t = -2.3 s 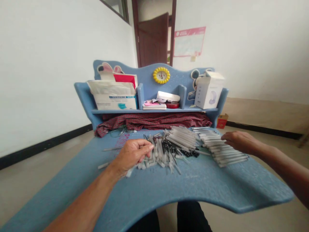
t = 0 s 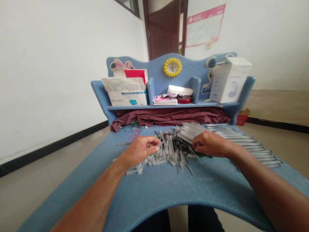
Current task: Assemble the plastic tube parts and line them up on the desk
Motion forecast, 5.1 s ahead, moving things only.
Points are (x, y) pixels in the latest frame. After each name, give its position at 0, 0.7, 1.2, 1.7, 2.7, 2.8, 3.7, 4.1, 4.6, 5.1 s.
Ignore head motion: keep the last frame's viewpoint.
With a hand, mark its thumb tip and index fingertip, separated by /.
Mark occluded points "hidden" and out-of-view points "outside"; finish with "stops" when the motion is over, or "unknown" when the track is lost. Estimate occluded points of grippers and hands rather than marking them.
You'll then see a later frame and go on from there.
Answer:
thin black ink refill: hidden hidden hidden hidden (174, 150) (173, 150) (180, 161) (184, 167) (184, 162) (206, 137)
left hand: (160, 149)/(161, 147) (163, 152)/(164, 152) (162, 151)/(163, 148) (160, 147)/(163, 145) (164, 154)/(166, 150) (164, 153)/(165, 149) (160, 145)/(159, 143) (162, 146)/(164, 143) stops
right hand: (199, 149)/(197, 153) (196, 154)/(198, 156) (192, 150)/(196, 155) (189, 148)/(195, 152) (191, 150)/(191, 154) (191, 149)/(192, 153) (197, 143)/(202, 146) (196, 168)/(202, 175) (199, 166)/(204, 173) (216, 141)/(221, 148)

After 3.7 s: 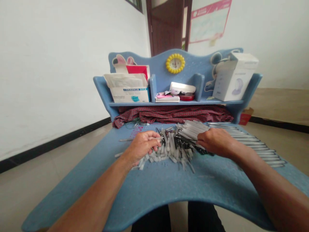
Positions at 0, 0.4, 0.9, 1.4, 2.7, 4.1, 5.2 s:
thin black ink refill: (181, 158) (185, 164) (185, 159) (208, 134) (198, 164) (177, 158) (177, 158)
left hand: (162, 142)/(161, 140) (163, 143)/(165, 139) (163, 145)/(167, 141) (165, 144)/(168, 141) (164, 147)/(170, 143) (161, 146)/(168, 143) (162, 155)/(171, 150)
right hand: (199, 141)/(203, 143) (198, 165)/(203, 172) (201, 164)/(206, 170) (218, 139)/(223, 146) (208, 177)/(212, 186) (181, 168)/(183, 178) (181, 163)/(182, 171)

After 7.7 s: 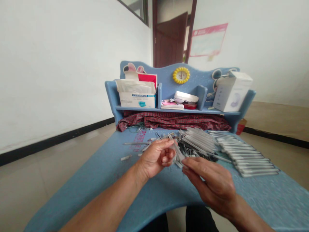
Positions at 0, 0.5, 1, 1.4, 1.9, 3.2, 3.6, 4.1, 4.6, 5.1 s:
translucent pen barrel: (178, 151) (204, 145) (194, 147) (187, 147) (186, 147) (182, 148) (187, 152) (186, 155) (184, 153) (185, 153)
small black pen tip: hidden hidden hidden hidden hidden hidden (205, 151) (198, 154) (186, 156) (197, 151)
left hand: (174, 142)/(175, 145) (174, 140)/(173, 143) (177, 145)/(175, 147) (173, 142)/(170, 144) (179, 148)/(178, 150) (180, 150)/(179, 152) (184, 155)/(182, 157) (187, 157)/(186, 160) (186, 155)/(186, 159) (186, 156)/(185, 157)
right hand: (188, 173)/(181, 165) (232, 148)/(228, 143) (215, 150)/(213, 145) (207, 150)/(204, 148) (205, 141)/(202, 142) (206, 158)/(205, 159) (207, 152)/(206, 152) (198, 154)/(199, 157) (184, 158)/(188, 159) (199, 151)/(202, 149)

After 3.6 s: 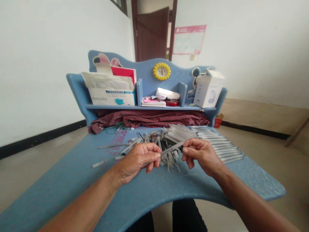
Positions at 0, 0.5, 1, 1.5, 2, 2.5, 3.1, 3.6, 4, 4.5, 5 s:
translucent pen barrel: (166, 152) (164, 156) (163, 153) (163, 153) (167, 155) (165, 157) (171, 169) (171, 170) (171, 168) (172, 170) (175, 172)
small black pen tip: (182, 149) (175, 152) (165, 156) (176, 150) (185, 140) (184, 140) (192, 163) hidden hidden hidden hidden
left hand: (162, 156)/(161, 158) (165, 157)/(165, 160) (164, 155)/(165, 159) (164, 156)/(164, 157) (167, 160)/(167, 162) (166, 160)/(166, 163) (166, 173)/(166, 175) (166, 174)/(164, 174) (166, 172)/(165, 173) (167, 175)/(166, 176) (167, 178)/(168, 178)
right hand: (184, 150)/(184, 150) (175, 153)/(177, 155) (162, 159)/(167, 159) (177, 149)/(181, 147) (185, 143)/(187, 140) (184, 143)/(184, 141) (192, 167)/(193, 166) (189, 163)/(198, 177) (189, 159)/(192, 166) (192, 164)/(198, 177) (194, 171)/(197, 175)

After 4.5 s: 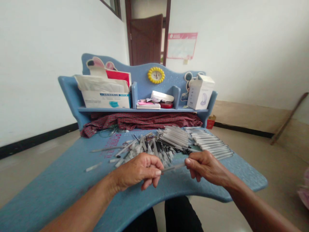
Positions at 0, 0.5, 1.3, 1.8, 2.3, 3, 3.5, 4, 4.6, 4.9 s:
translucent pen barrel: (168, 169) (171, 171) (168, 173) (168, 165) (166, 164) (191, 127) hidden hidden hidden hidden
left hand: (163, 174)/(162, 175) (163, 177)/(164, 177) (164, 181)/(164, 177) (164, 172)/(163, 169) (162, 169)/(164, 170) (160, 159)/(161, 151) (158, 164)/(161, 160) (158, 167)/(160, 168) (159, 165)/(160, 167) (156, 158)/(156, 162)
right hand: (186, 162)/(192, 175) (188, 168)/(191, 172) (183, 162)/(193, 177) (182, 158)/(191, 171) (180, 155)/(184, 158) (199, 128)/(197, 127) unknown

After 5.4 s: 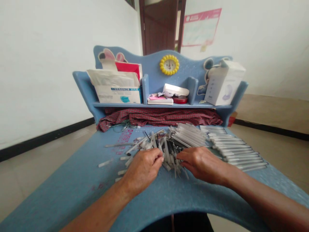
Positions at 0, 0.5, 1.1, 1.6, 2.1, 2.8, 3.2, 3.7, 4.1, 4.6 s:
thin black ink refill: hidden hidden (179, 149) (193, 136) (197, 136) (197, 136) (198, 139) (187, 153) hidden hidden
translucent pen barrel: hidden hidden hidden hidden (168, 145) (169, 146) (172, 154) (175, 161) (164, 166) (170, 159)
left hand: (162, 158)/(164, 163) (165, 162)/(168, 163) (165, 163)/(169, 163) (169, 153)/(172, 151) (166, 149)/(169, 145) (167, 152)/(169, 148) (172, 158)/(172, 159) (175, 164)/(177, 166) (172, 156)/(173, 153) (173, 160)/(173, 159)
right hand: (184, 164)/(185, 166) (177, 166)/(177, 168) (186, 155)/(183, 155) (205, 132)/(204, 136) (216, 132)/(213, 132) (214, 131)/(211, 131) (212, 131)/(210, 133) (194, 149)/(187, 148) (192, 155)/(191, 157) (189, 154)/(189, 156)

